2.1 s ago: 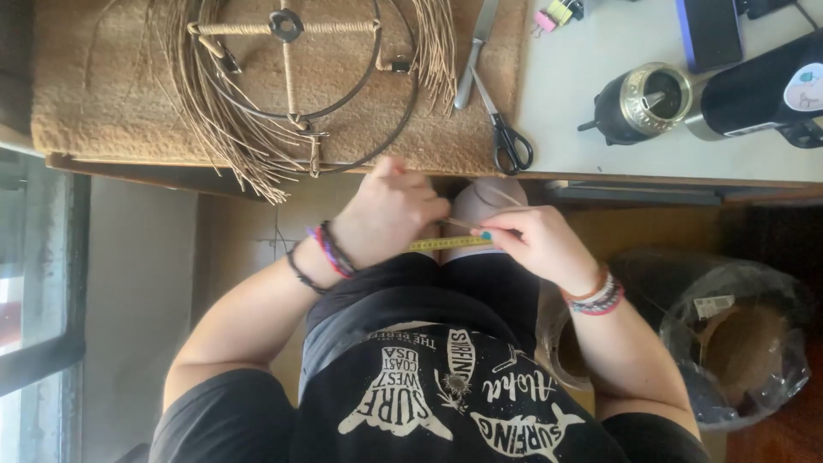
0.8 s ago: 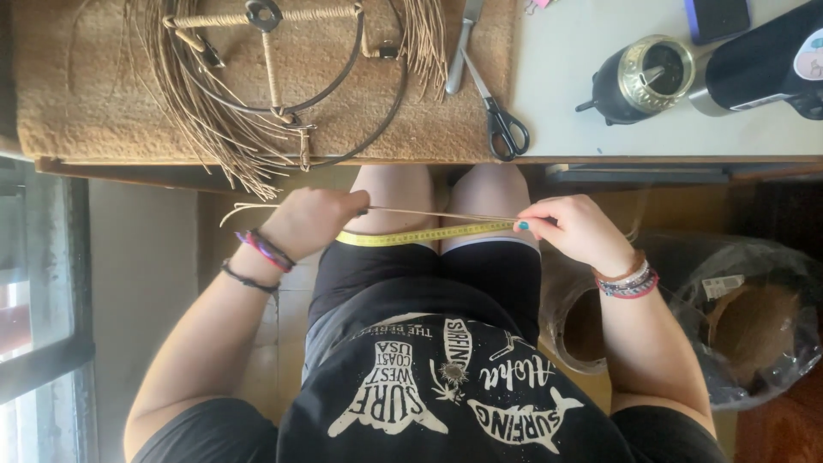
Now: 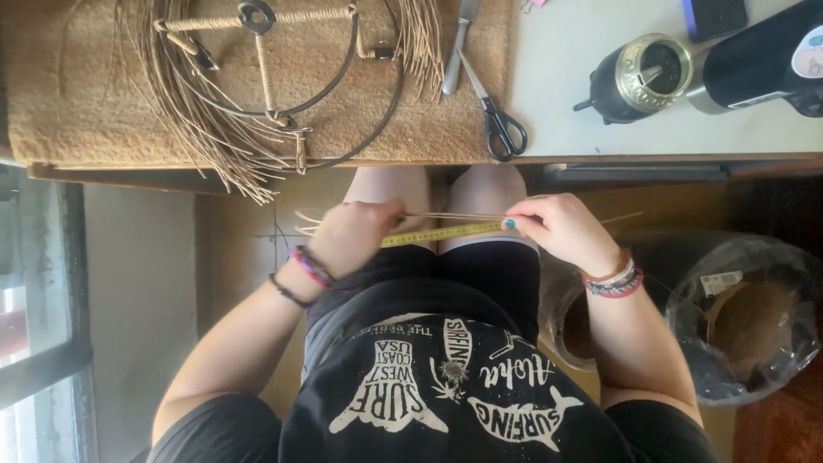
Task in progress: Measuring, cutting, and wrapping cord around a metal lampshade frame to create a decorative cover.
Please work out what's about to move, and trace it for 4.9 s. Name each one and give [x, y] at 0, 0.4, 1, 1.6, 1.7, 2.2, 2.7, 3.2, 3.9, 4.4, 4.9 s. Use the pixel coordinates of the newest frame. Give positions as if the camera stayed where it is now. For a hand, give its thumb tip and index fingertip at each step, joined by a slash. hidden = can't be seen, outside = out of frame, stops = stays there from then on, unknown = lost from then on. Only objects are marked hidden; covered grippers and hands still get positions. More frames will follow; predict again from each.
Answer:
black-handled scissors: [494, 116] [494, 116] [494, 116] [494, 116] [494, 116] [514, 183] [475, 225] [472, 219] [487, 100] stops
small bundle of tan cord strands: [437, 216] [422, 222] [437, 221] [418, 221] [413, 215] [392, 205] [407, 226] [407, 237] [401, 227] [438, 186] [452, 202]
left hand: [397, 222]/[393, 218] [372, 229]/[376, 209] [424, 226]/[426, 222] [450, 214]/[449, 214] [439, 206]/[441, 211] [402, 202]/[406, 217] [434, 225]/[434, 231] [438, 248]/[443, 262] [420, 233]/[425, 246] [442, 182]/[459, 180] [465, 194]/[475, 209]
right hand: [514, 220]/[506, 219] [499, 220]/[490, 224] [504, 216]/[506, 230] [481, 196]/[471, 190] [507, 150]/[499, 134] [515, 217]/[512, 185] [475, 266]/[470, 235] [476, 261]/[476, 242] [488, 157]/[469, 146] [447, 202]/[436, 203] [473, 178]/[487, 138]

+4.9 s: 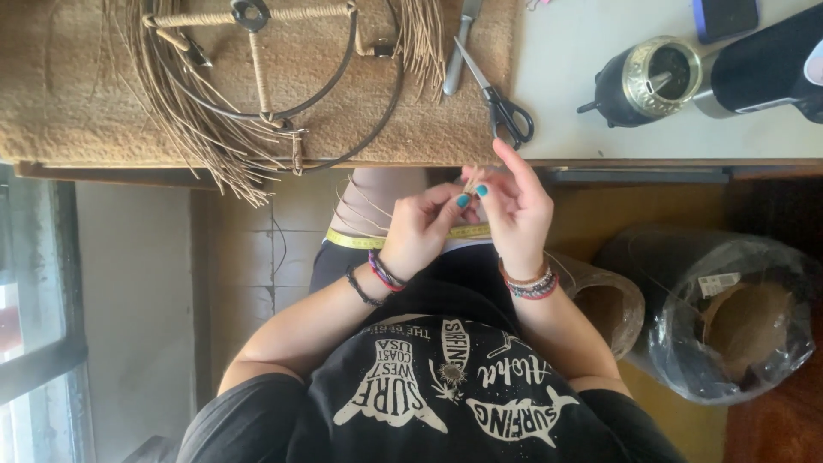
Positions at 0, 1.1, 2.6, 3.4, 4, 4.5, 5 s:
small bundle of tan cord strands: [457, 206] [460, 212] [446, 206] [439, 226] [396, 213] [453, 225] [420, 224]
left hand: [470, 198]/[480, 213] [470, 207]/[476, 217] [407, 187]/[394, 195] [462, 243]/[461, 209] [328, 205]/[339, 204] [456, 250]/[464, 202] [368, 222]/[370, 219]
right hand: [479, 182]/[494, 141] [479, 186]/[481, 150] [494, 219]/[486, 218] [469, 231]/[464, 234] [522, 220]/[509, 220] [463, 229]/[463, 231] [519, 234]/[500, 221]

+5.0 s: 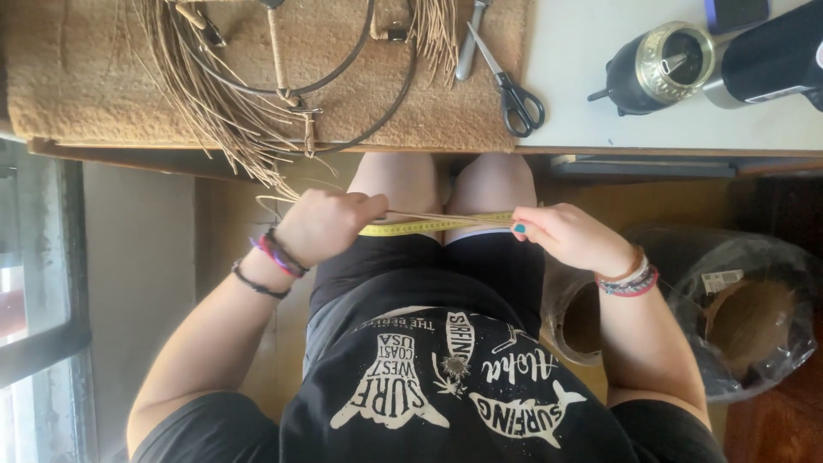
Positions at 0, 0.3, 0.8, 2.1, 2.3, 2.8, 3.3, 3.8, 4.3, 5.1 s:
black-handled scissors: [509, 90] [509, 90] [509, 90] [502, 218] [480, 213] [478, 209] [475, 210] [475, 210] [486, 199] [509, 95]
small bundle of tan cord strands: [424, 216] [418, 216] [432, 223] [397, 201] [403, 207] [406, 213] [406, 213] [406, 215] [413, 221] [405, 176]
left hand: [372, 213]/[374, 210] [347, 204]/[356, 204] [465, 225]/[456, 223] [420, 195]/[424, 197] [429, 200]/[433, 202] [438, 205]/[435, 207] [440, 208]/[435, 208] [441, 207]/[435, 211] [426, 214]/[429, 238] [415, 163]/[434, 175]
right hand: [525, 227]/[505, 214] [522, 219]/[502, 207] [499, 215]/[484, 213] [499, 263]/[491, 231] [464, 262]/[465, 222] [461, 247]/[466, 216] [460, 248]/[465, 214] [460, 247]/[465, 212] [474, 233]/[482, 221] [486, 190]/[476, 205]

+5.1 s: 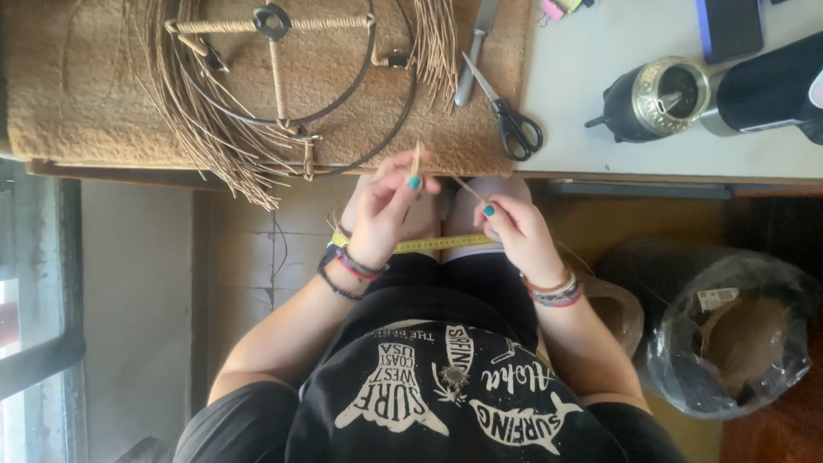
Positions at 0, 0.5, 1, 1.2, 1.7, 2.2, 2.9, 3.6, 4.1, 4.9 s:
small bundle of tan cord strands: [406, 193] [452, 207] [457, 208] [470, 227] [458, 240] [441, 221] [435, 244] [479, 233] [434, 222] [413, 222]
left hand: [416, 181]/[435, 192] [462, 197]/[482, 193] [466, 200]/[483, 205] [472, 196]/[482, 181] [456, 240]/[463, 219] [346, 197]/[353, 193] [468, 244]/[469, 229] [479, 265]/[491, 204] [392, 227]/[397, 224] [445, 217]/[446, 210]
right hand: [486, 206]/[475, 220] [459, 210]/[443, 205] [467, 215]/[448, 221] [476, 213]/[462, 225] [468, 238]/[466, 242] [545, 246]/[524, 232] [491, 241]/[477, 234] [484, 241]/[478, 229] [528, 222]/[510, 210] [520, 145]/[527, 110]

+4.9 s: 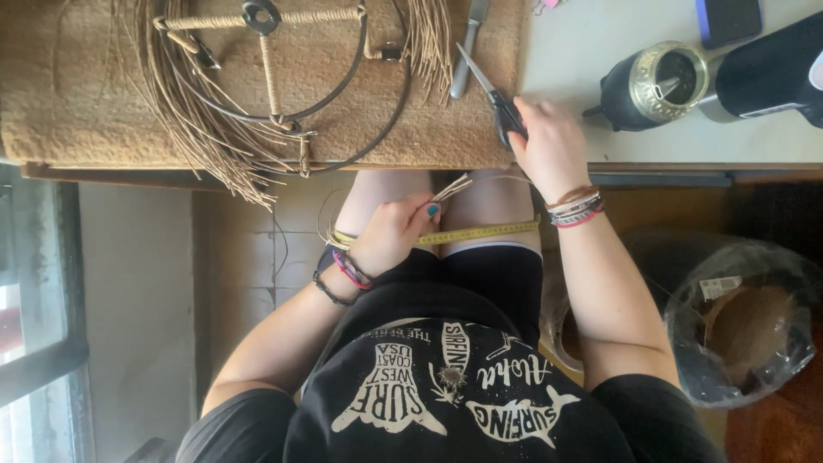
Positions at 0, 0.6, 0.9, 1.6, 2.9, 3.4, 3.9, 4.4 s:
black-handled scissors: [502, 105] [501, 242] [480, 224] [469, 229] [495, 104] stops
small bundle of tan cord strands: [405, 216] [387, 207] [397, 222] [408, 242] [422, 177] [442, 189] [458, 258] [451, 221]
left hand: [436, 211]/[438, 203] [408, 197]/[416, 199] [428, 218]/[432, 210] [426, 239]/[429, 266] [429, 170]/[452, 177] [451, 184]/[473, 189] [457, 206]/[486, 154] [437, 213]/[420, 207]
right hand: [511, 137]/[516, 101] [504, 277]/[500, 246] [462, 258]/[466, 226] [470, 266]/[459, 255] [463, 196]/[454, 190] [458, 205]/[446, 198] [465, 211]/[456, 186] [481, 230]/[464, 224]

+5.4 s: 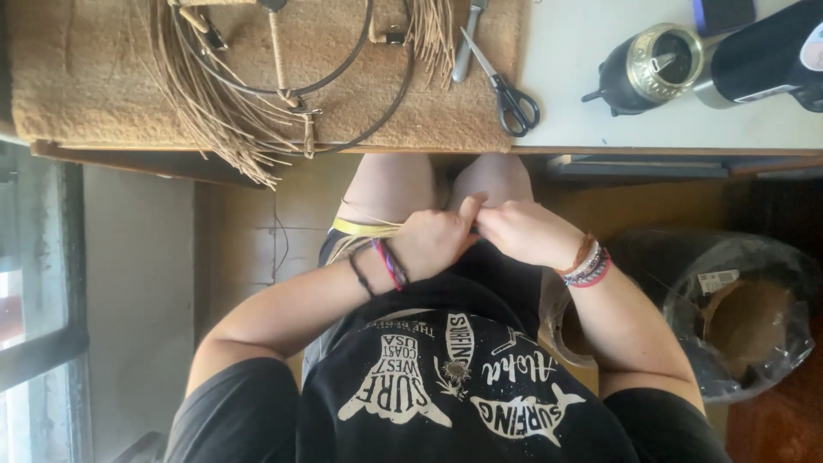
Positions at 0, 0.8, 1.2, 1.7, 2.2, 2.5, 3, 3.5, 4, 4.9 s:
black-handled scissors: [504, 90] [504, 90] [504, 90] [504, 90] [509, 91] [546, 91] [508, 205] [503, 197] [499, 186] [516, 101]
small bundle of tan cord strands: [431, 228] [425, 210] [420, 222] [420, 219] [416, 207] [403, 206] [417, 206] [419, 209] [420, 220] [410, 174]
left hand: [477, 242]/[474, 206] [376, 243]/[382, 197] [451, 217]/[445, 218] [466, 243]/[470, 182] [452, 193]/[452, 187] [441, 188]/[442, 186] [452, 191]/[457, 203] [452, 199]/[452, 212] [446, 217]/[444, 237] [414, 149]/[437, 161]
right hand: [488, 231]/[474, 219] [519, 217]/[499, 205] [510, 217]/[488, 205] [493, 211]/[479, 213] [519, 118]/[525, 91] [539, 133]/[556, 105] [497, 240]/[499, 214] [485, 230]/[493, 213] [498, 228]/[492, 198] [485, 187]/[472, 189]

